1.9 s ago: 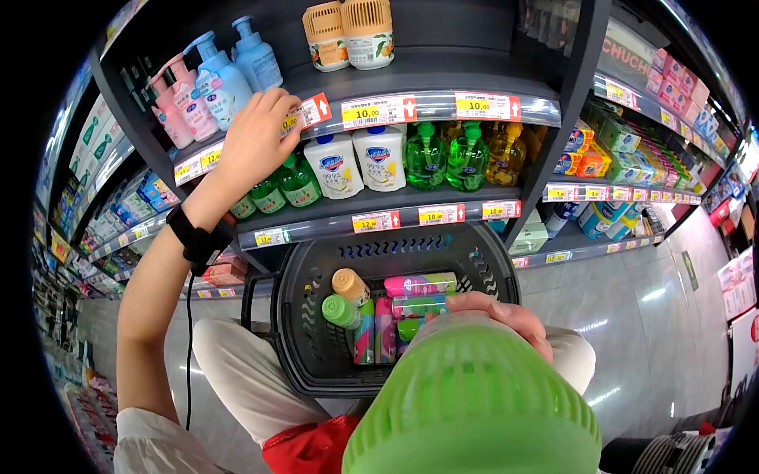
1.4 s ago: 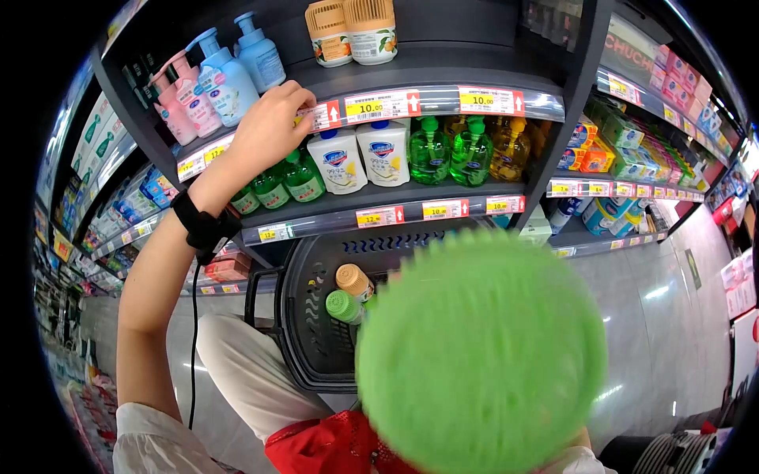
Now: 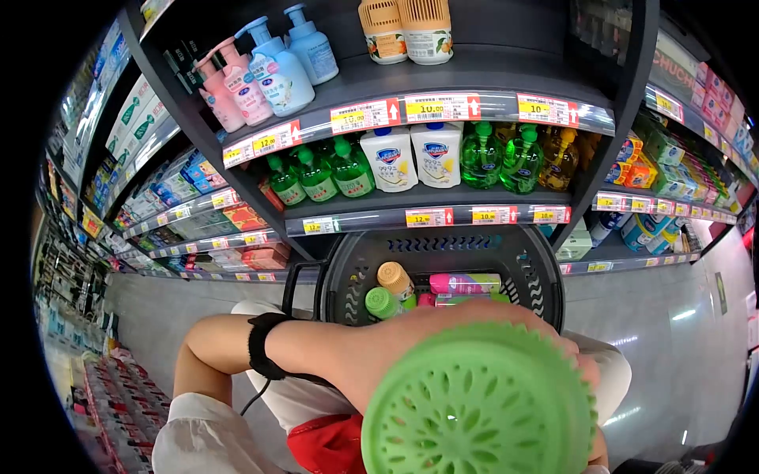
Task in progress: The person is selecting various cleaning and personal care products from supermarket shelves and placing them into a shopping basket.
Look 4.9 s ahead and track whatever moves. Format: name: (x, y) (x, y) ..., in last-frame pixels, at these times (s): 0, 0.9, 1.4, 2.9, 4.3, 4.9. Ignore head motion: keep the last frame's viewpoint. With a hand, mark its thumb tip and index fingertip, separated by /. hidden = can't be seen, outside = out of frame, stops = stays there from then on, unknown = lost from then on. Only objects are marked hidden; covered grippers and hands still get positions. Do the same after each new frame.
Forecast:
green-capped air freshener jar: (480, 409) (488, 420) (454, 285) (375, 335) (374, 328) (374, 328)
orange-capped air freshener jar, white label: (426, 28) (426, 28) (426, 28) (426, 28) (425, 27) (377, 55)
left hand: (444, 473)/(559, 311) (459, 452)/(574, 350) (429, 331)/(458, 252) (339, 291)/(344, 263) (366, 268)/(376, 225) (370, 275)/(380, 235)
right hand: (552, 417)/(566, 351) (529, 443)/(559, 342) (476, 324)/(535, 231) (385, 345)/(368, 324) (404, 29)/(433, 23) (353, 60)/(393, 4)

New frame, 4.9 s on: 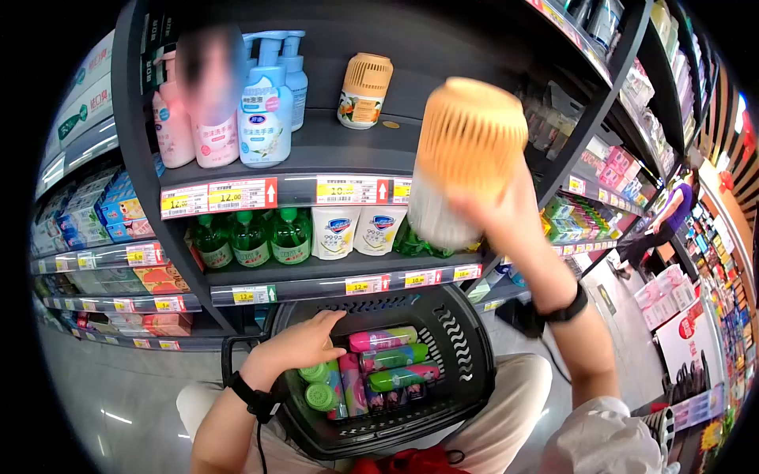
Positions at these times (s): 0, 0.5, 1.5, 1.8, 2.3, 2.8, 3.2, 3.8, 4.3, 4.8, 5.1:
orange-capped air freshener jar, white label: (463, 164) (468, 416) (456, 442) (397, 393) (381, 303) (374, 370) (357, 401) (353, 408) stops
left hand: (344, 349)/(342, 307) (352, 357)/(348, 320) (356, 358)/(353, 323) (364, 354)/(377, 320) (344, 331)/(351, 293) (361, 355)/(353, 321) (340, 345)/(326, 322) (328, 347)/(314, 330) (329, 313)/(321, 291) (413, 130)/(424, 99) (394, 75)/(368, 42)
right hand: (445, 161)/(467, 108) (441, 435)/(435, 357) outside/(418, 372) (398, 455)/(401, 328) (375, 330)/(420, 253) (385, 376)/(369, 343) (365, 406)/(342, 388) (358, 411)/(334, 393) (342, 335)/(343, 328) (475, 268)/(472, 270) (502, 256)/(501, 259)

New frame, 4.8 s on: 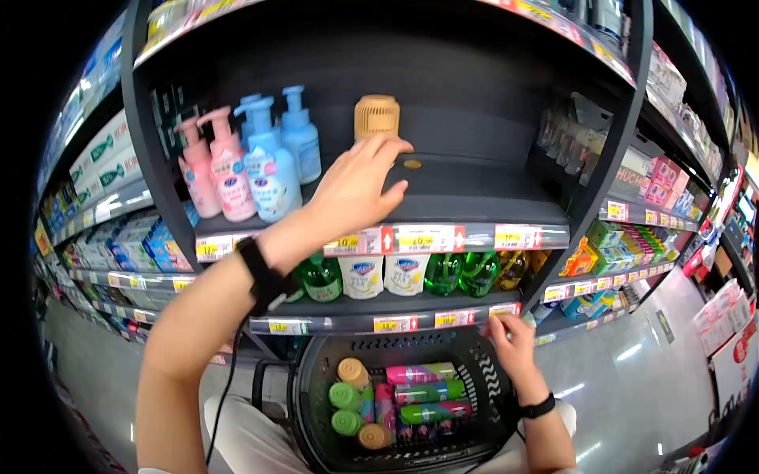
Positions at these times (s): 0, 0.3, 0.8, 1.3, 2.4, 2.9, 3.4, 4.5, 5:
orange-capped air freshener jar, orange label: (377, 126) (374, 136) (389, 137) (438, 384) (468, 430) stops
left hand: (398, 180)/(406, 146) (399, 115)/(369, 85) (399, 130)/(383, 95) (447, 403)/(454, 341) (459, 433)/(484, 422) (465, 436)/(486, 418) (435, 415)/(450, 385) (383, 439)/(372, 423) (401, 439)/(391, 423)
right hand: (489, 315)/(488, 317) (524, 300)/(525, 303) (526, 297)/(525, 300) (513, 309)/(513, 311) (572, 317)/(566, 317) (559, 305)/(555, 306) (557, 305)/(554, 306) (547, 310)/(544, 310) (548, 307)/(546, 307)

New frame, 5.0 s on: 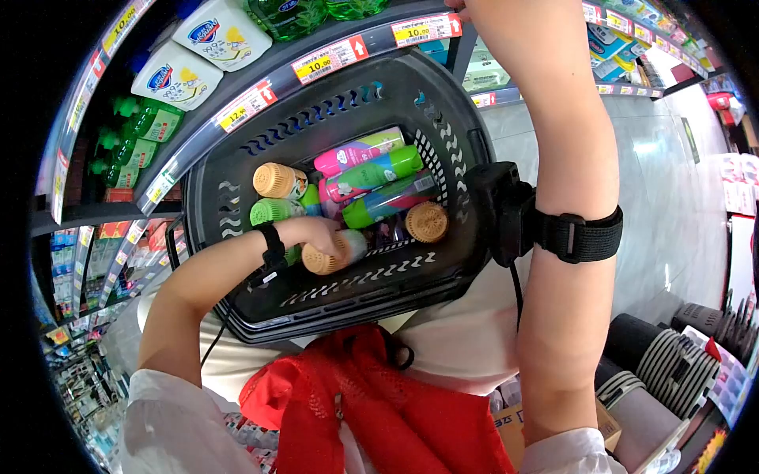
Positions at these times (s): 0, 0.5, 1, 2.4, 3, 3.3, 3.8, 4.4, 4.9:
green-capped air freshener jar: (291, 254) (291, 254) (291, 254) (344, 251) stops
green-capped air freshener jar: (274, 213) (274, 213) (274, 213) (274, 213) (263, 210) (271, 215) (296, 262) (301, 264) (310, 262)
orange-capped air freshener jar, white label: (333, 252) (381, 242) stops
left hand: (341, 257)/(333, 233) (400, 219)/(390, 235) (353, 221)/(338, 219) (363, 232)/(345, 231) (304, 217)/(302, 198) (284, 220)/(293, 205) (304, 272)/(300, 251) (312, 265)/(301, 243) (324, 261)/(314, 246)

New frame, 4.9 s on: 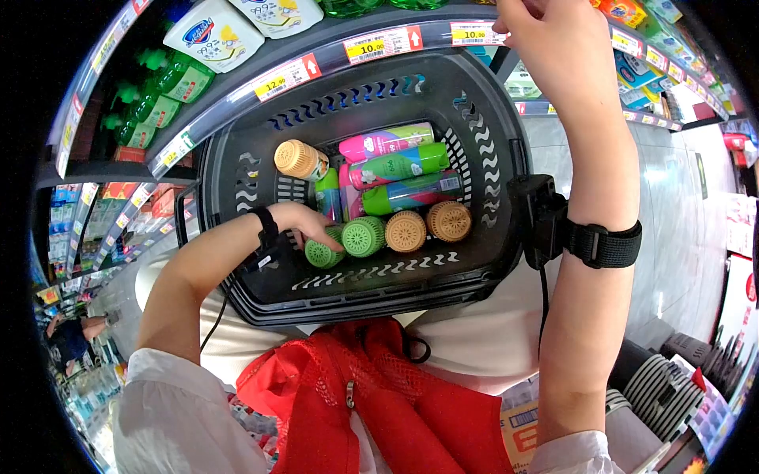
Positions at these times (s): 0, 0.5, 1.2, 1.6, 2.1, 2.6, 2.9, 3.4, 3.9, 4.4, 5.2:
orange-capped air freshener jar, orange label: (301, 161) (303, 161) (299, 229) (295, 233) stops
blue foaming soap pump bottle: hidden hidden hidden hidden hidden hidden hidden hidden hidden (92, 194) (236, 198)
left hand: (342, 247)/(329, 230) (302, 170)/(314, 156) (299, 242)/(301, 216) (296, 248)/(307, 219) (335, 159)/(342, 141) (210, 111)/(206, 92) (174, 115)/(179, 99) (140, 128)/(154, 109) (81, 181)/(92, 121) (161, 193)/(137, 130) (196, 188)/(186, 147)
right hand: outside outside/(500, 1) outside/(498, 5) (494, 1)/(501, 8) (406, 70)/(415, 72) (342, 139)/(337, 119) unknown

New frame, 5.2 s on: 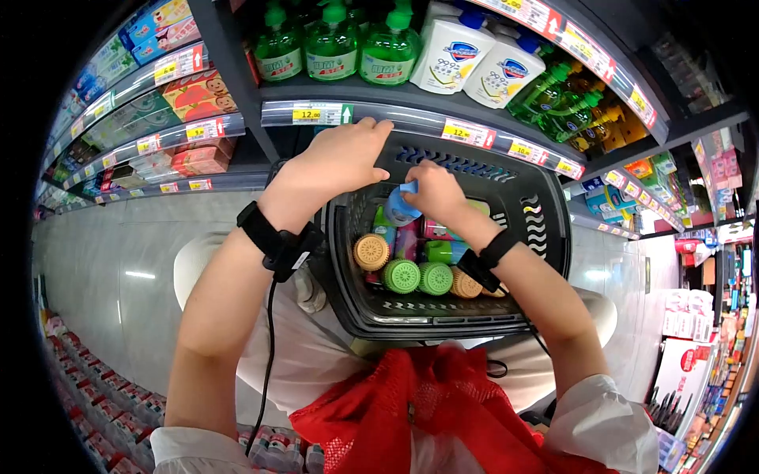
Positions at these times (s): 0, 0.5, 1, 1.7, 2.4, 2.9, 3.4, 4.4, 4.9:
blue foaming soap pump bottle: (403, 205) (370, 217) (368, 217) (395, 221) stops
black plastic shopping basket: (441, 243) (441, 243) (441, 243) (436, 240) (426, 239) (407, 241) (383, 241) stops
left hand: (377, 172)/(383, 126) (367, 177)/(366, 141) (371, 181)/(371, 145) (363, 191)/(367, 165) (348, 209)/(349, 186) (314, 210)/(308, 195) (285, 208)/(273, 209) (287, 195)/(285, 178) (302, 196)/(294, 183)
right hand: (408, 192)/(409, 180) (377, 208)/(369, 201) (370, 219)/(366, 191) (541, 204)/(562, 191) (538, 235)/(562, 223) (532, 241)/(551, 217) (514, 237)/(531, 207) (511, 217)/(524, 199) (511, 215)/(525, 198)

